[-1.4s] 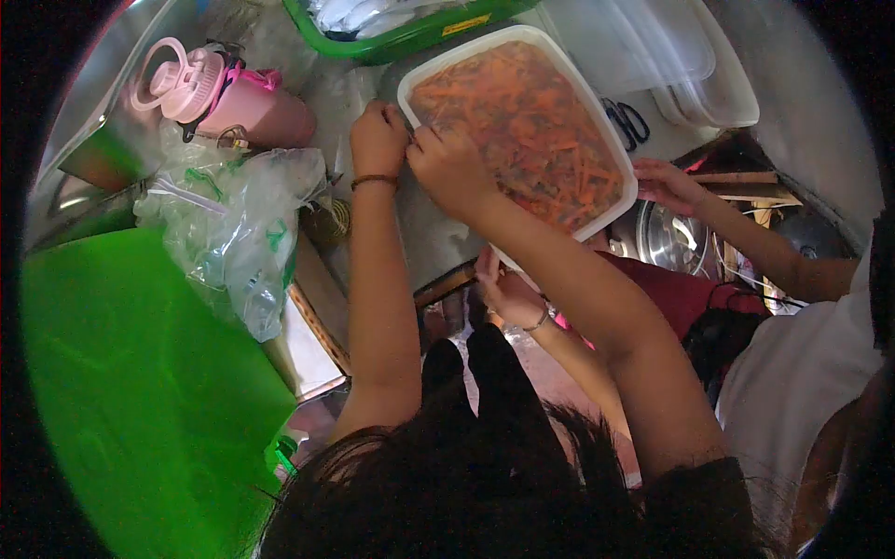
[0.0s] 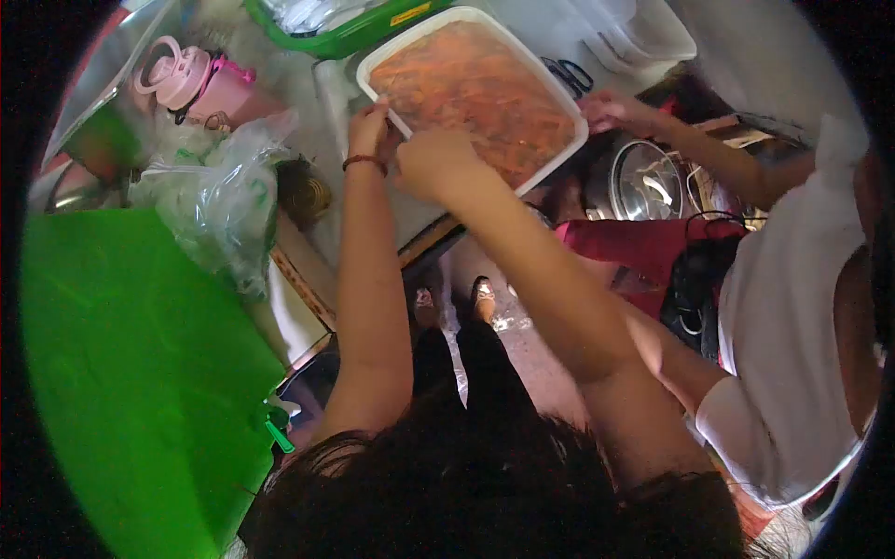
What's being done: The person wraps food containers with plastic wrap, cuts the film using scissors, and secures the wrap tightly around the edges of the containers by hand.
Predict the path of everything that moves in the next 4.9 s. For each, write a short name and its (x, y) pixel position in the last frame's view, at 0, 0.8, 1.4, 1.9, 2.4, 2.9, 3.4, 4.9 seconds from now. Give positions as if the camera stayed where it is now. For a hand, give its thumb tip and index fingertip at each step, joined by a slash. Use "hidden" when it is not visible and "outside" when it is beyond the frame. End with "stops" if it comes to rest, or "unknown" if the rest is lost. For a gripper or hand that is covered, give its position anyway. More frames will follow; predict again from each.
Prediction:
left hand: (386, 95)/(391, 103) (420, 137)/(417, 145) (420, 148)/(420, 141) (469, 204)/(459, 207) (483, 199)/(479, 203) (486, 200)/(473, 199) (474, 187)/(448, 183) (437, 180)/(440, 183)
right hand: (400, 177)/(414, 168) (581, 170)/(576, 162) (581, 145)/(575, 140) (559, 174)/(556, 168) (507, 196)/(504, 188) (512, 196)/(510, 192) (525, 188)/(524, 185) (460, 203)/(456, 201)

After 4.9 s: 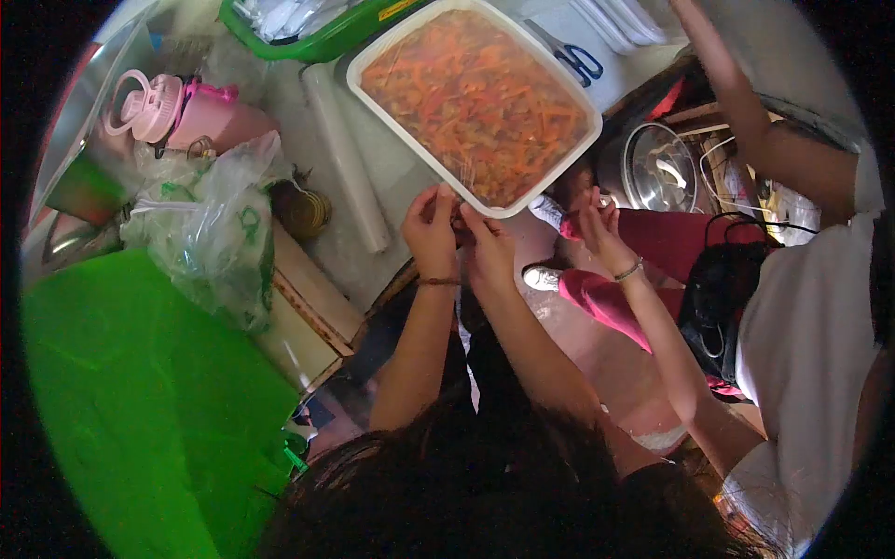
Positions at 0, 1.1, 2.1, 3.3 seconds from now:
white food container covered in plastic wrap: (474, 103) (471, 108) (479, 108) (450, 138)
left hand: (442, 186)/(445, 189) (445, 166)/(443, 163) (444, 169)/(436, 164) (393, 288)/(396, 277)
right hand: (469, 208)/(464, 206) (491, 215)/(473, 207) (556, 168)/(552, 166) (623, 309)/(674, 262)

